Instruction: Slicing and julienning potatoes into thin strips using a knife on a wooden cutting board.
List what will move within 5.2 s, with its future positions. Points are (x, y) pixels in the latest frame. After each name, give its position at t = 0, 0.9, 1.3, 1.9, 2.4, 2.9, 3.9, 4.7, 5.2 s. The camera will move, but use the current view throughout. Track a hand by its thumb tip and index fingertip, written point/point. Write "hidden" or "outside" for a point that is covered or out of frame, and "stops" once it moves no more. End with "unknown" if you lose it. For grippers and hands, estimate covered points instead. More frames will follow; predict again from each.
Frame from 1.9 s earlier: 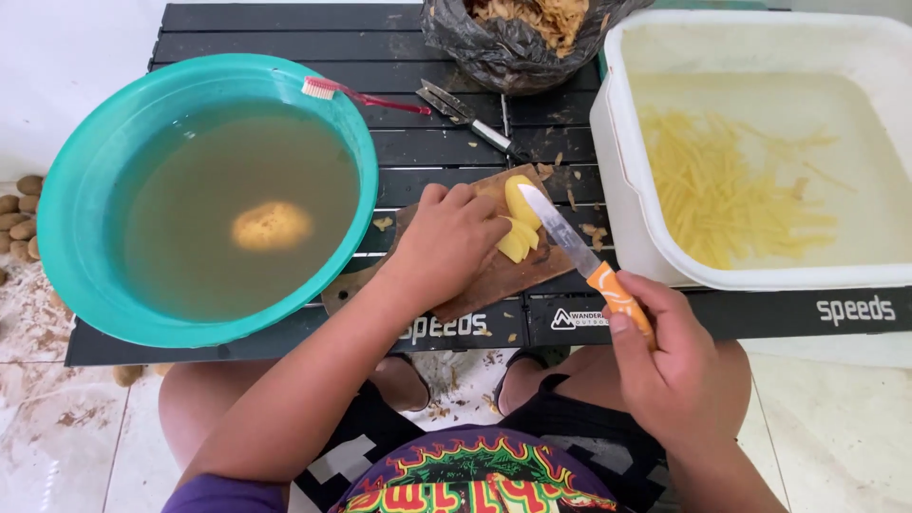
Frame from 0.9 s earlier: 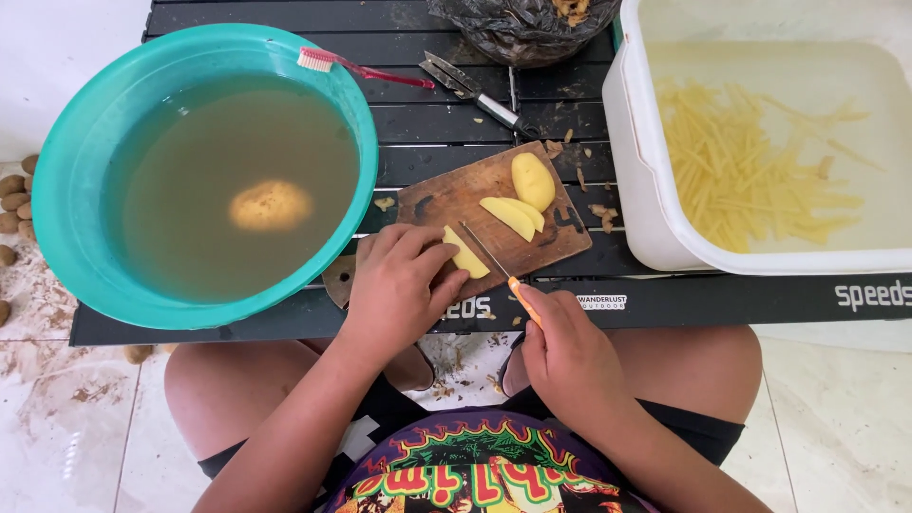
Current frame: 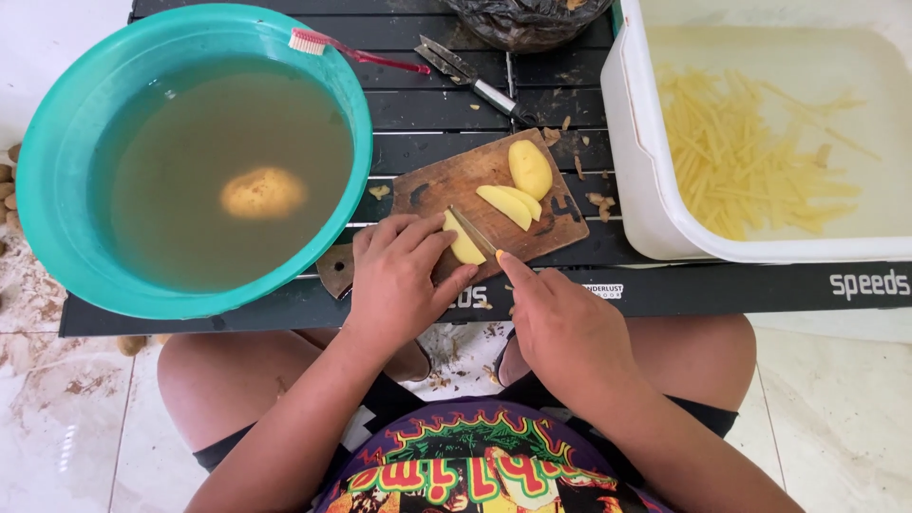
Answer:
orange-handled knife: (493, 251) (485, 252) (488, 261) (510, 295) (519, 277) (513, 276) (487, 268) stops
right hand: (521, 295)/(505, 259) (510, 310)/(494, 264) (512, 322)/(497, 278) (543, 358)/(525, 312) (541, 322)/(536, 284) (539, 325)/(531, 287) (510, 327)/(497, 280) (503, 326)/(488, 280) (507, 309)/(506, 268)

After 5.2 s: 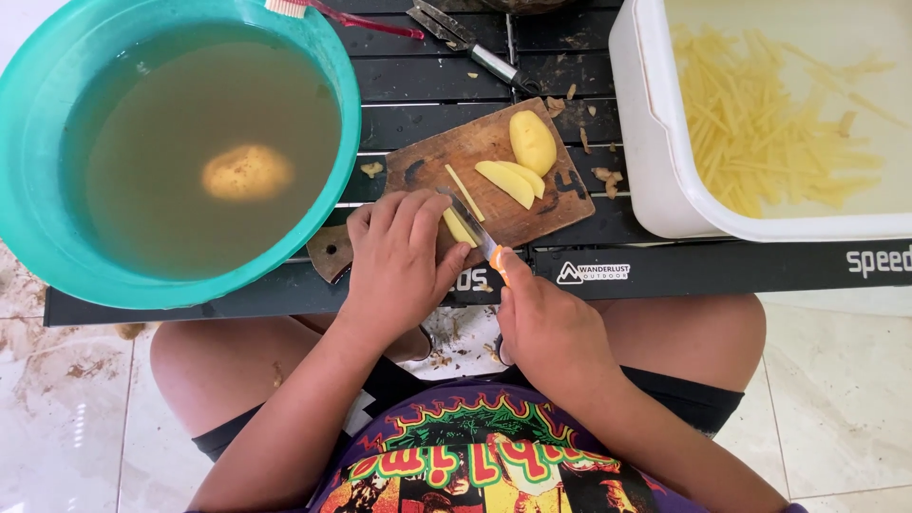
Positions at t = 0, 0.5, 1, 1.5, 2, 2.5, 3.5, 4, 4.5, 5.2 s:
left hand: (466, 241)/(445, 201) (465, 240)/(446, 222) (459, 237)/(449, 224) (459, 238)/(450, 225) (459, 239)/(450, 227) (460, 238)/(448, 226) (457, 240)/(452, 215) (460, 241)/(442, 221) (461, 237)/(448, 226) (459, 240)/(442, 216)
right hand: (505, 294)/(504, 251) (507, 295)/(498, 254) (504, 303)/(491, 261) (503, 307)/(492, 262) (502, 310)/(488, 265) (496, 305)/(483, 255) (506, 310)/(481, 263) (511, 291)/(503, 245) (501, 305)/(492, 259) (503, 308)/(492, 264)

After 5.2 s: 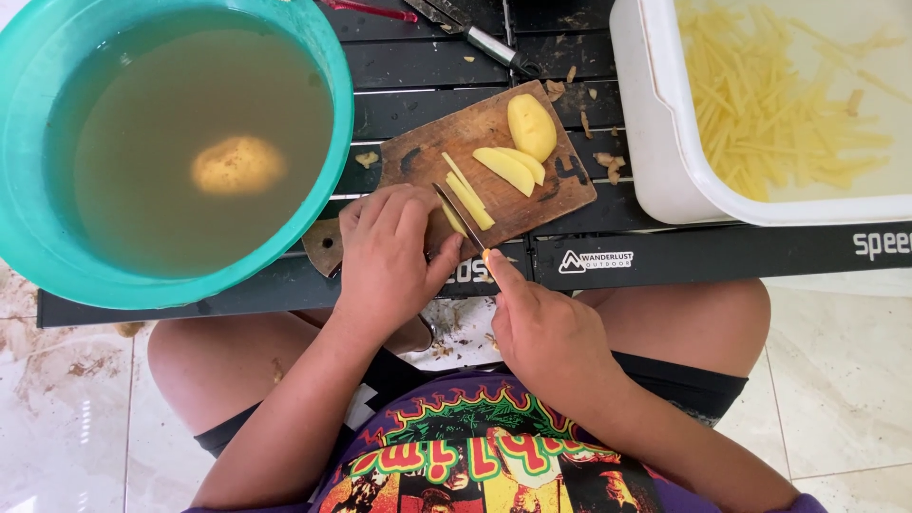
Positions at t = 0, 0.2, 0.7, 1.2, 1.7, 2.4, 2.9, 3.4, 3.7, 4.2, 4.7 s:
orange-handled knife: (480, 245) (480, 247) (480, 247) (479, 248) (476, 244) (484, 241) (527, 221) (528, 232) (531, 237) (531, 237) (584, 225)
peeled potato slice: (452, 218) (453, 220) (453, 221) (451, 223) (452, 218) (455, 208) (455, 208) (457, 199) (460, 202) (464, 203) (511, 158)
left hand: (457, 232)/(439, 207) (458, 234)/(445, 198) (459, 235)/(444, 200) (460, 239)/(444, 202) (459, 239)/(444, 220) (452, 243)/(431, 205) (464, 252)/(449, 223) (459, 247)/(450, 217) (459, 249)/(450, 219) (456, 250)/(447, 208) (457, 254)/(433, 180)
right hand: (503, 299)/(491, 256) (503, 300)/(492, 255) (506, 302)/(494, 257) (502, 305)/(489, 258) (502, 296)/(490, 254) (506, 290)/(499, 243) (557, 250)/(551, 222) (565, 247)/(544, 229) (570, 249)/(547, 233) (572, 246)/(548, 230) (622, 264)/(613, 221)

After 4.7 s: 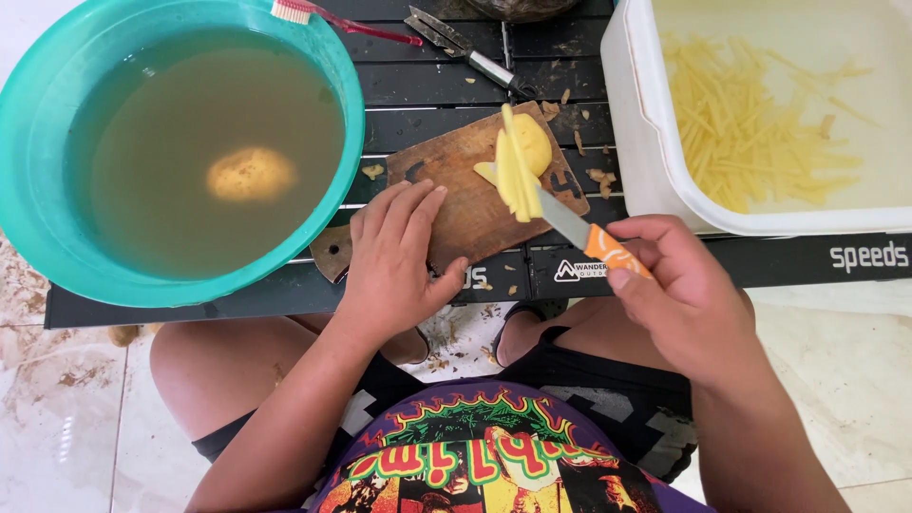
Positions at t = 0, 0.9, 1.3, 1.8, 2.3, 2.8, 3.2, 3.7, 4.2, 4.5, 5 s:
orange-handled knife: (581, 235) (825, 139) (584, 209) (604, 179) (600, 182) (595, 186) (587, 188) (496, 241) (482, 244) (483, 241) (485, 237)
peeled potato slice: (487, 172) (487, 172) (487, 172) (519, 182) (518, 194) (480, 217) (469, 216) (467, 212) (460, 216) (464, 217) (468, 214)
left hand: (461, 262)/(440, 192) (462, 265)/(444, 200) (466, 264)/(451, 201) (503, 186)/(512, 168) (491, 186)/(491, 190) (449, 215)/(451, 222) (462, 237)/(448, 221) (461, 234)/(448, 222) (461, 237)/(448, 223) (459, 239)/(437, 208) (461, 240)/(443, 199)
right hand: (617, 272)/(609, 232) (852, 207)/(869, 154) (617, 252)/(611, 212) (616, 227)/(629, 197) (615, 232)/(627, 201) (612, 233)/(622, 201) (603, 233)/(614, 202) (516, 284)/(509, 243) (500, 297)/(489, 251) (506, 299)/(493, 249) (509, 308)/(494, 242)

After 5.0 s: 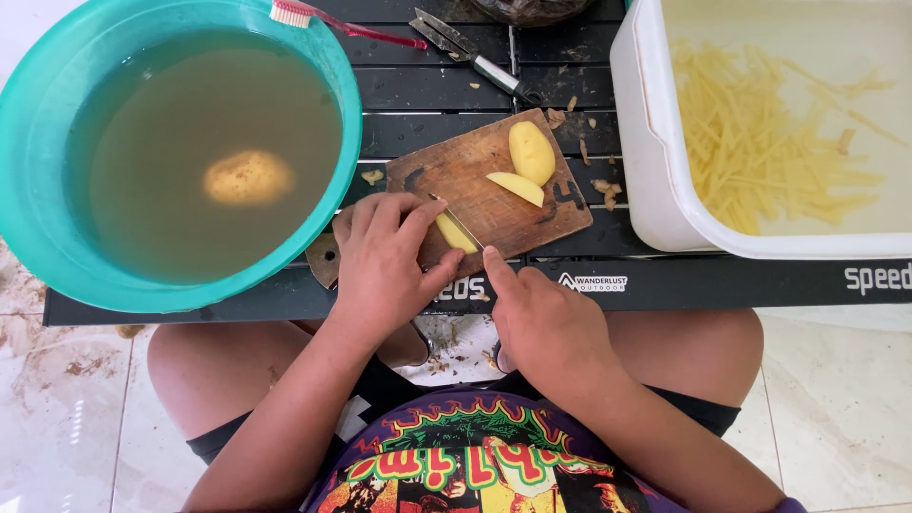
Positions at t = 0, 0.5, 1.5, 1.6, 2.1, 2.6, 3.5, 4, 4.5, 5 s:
orange-handled knife: (480, 247) (481, 252) (476, 257) (477, 256) (500, 246) (495, 252) (490, 256) (483, 257) stops
left hand: (456, 249)/(438, 207) (456, 250)/(440, 209) (457, 251)/(448, 216) (458, 250)/(452, 211) (458, 253)/(430, 214) (455, 250)/(439, 232) stops
right hand: (503, 320)/(489, 252) (504, 310)/(487, 258) (502, 316)/(484, 266) (501, 323)/(482, 266) (517, 287)/(511, 245) (513, 291)/(506, 251) (508, 301)/(498, 259) (507, 304)/(492, 265) (502, 306)/(489, 267) (495, 321)/(486, 263)

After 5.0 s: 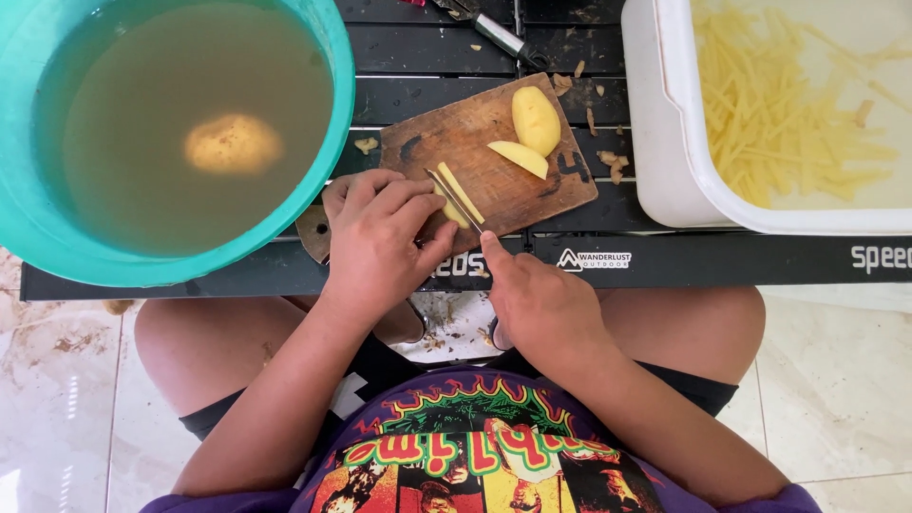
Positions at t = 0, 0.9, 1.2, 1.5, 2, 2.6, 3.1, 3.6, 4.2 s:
orange-handled knife: (479, 229) (478, 245) (497, 240) (485, 244) (482, 243) (480, 240) (471, 232) (478, 232) (550, 216)
left hand: (449, 213)/(442, 203) (450, 221)/(455, 198) (453, 222)/(435, 182) (451, 217)/(440, 208) (446, 214)/(439, 208) (444, 218)/(438, 197) (445, 220)/(438, 212) (446, 226)/(441, 194) (453, 232)/(431, 233)
right hand: (495, 298)/(486, 238) (505, 297)/(487, 258) (515, 289)/(507, 243) (505, 289)/(496, 243) (502, 290)/(491, 250) (503, 291)/(489, 248) (494, 282)/(479, 240) (512, 272)/(489, 245) (586, 241)/(577, 210)

